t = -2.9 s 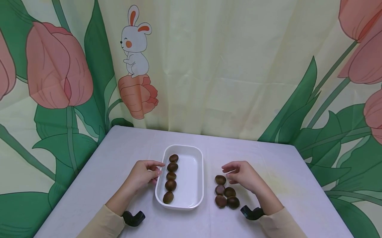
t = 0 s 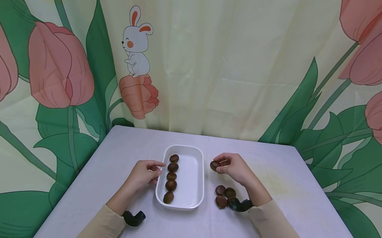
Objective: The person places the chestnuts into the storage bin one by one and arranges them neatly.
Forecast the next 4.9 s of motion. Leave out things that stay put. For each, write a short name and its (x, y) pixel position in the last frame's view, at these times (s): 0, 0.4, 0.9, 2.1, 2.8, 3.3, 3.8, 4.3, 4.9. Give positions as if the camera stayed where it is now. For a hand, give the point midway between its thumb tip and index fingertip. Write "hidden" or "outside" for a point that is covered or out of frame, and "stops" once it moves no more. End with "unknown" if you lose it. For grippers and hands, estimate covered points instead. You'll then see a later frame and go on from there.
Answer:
brown chestnut: (215, 166) (209, 161) (200, 156) (187, 156) (186, 160) stops
right hand: (217, 166) (210, 161) (202, 157) (187, 157) (187, 160) (187, 160) (188, 159) (189, 157) (193, 154)

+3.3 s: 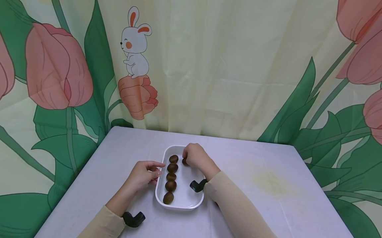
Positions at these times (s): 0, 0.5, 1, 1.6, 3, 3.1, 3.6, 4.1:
right hand: (187, 160) (187, 159) (189, 157) (193, 154) (217, 166) (219, 168) (225, 176) (223, 184)

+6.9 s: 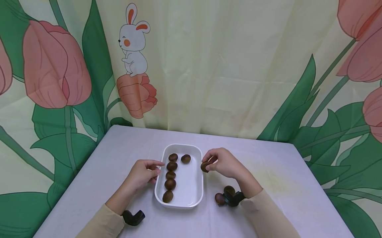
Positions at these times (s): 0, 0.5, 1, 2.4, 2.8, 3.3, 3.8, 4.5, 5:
brown chestnut: (205, 167) (196, 162) (190, 158) (185, 164) stops
right hand: (207, 168) (198, 162) (191, 158) (186, 164) (187, 166) (186, 165) (187, 164) (188, 161) (190, 160)

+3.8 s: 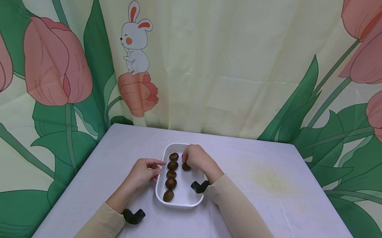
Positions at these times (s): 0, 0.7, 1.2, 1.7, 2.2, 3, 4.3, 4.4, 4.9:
right hand: (188, 163) (189, 160) (191, 160) (195, 159) (198, 162) (212, 169) (231, 187) (231, 189) (231, 190)

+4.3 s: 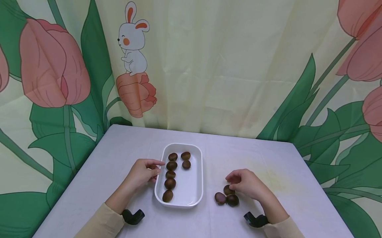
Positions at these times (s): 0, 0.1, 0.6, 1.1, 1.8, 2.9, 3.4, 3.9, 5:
brown chestnut: (229, 190) (229, 190) (228, 190) (228, 190) (228, 187) (217, 177) (208, 172) (197, 169) (185, 172)
right hand: (230, 186) (230, 188) (230, 189) (229, 190) (229, 188) (218, 177) (209, 173) (198, 170) (185, 172)

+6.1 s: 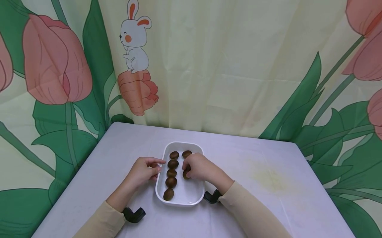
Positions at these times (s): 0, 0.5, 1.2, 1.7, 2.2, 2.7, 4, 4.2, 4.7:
right hand: (188, 174) (187, 175) (188, 169) (190, 163) (190, 165) (190, 166) (188, 175) (188, 172) (196, 170)

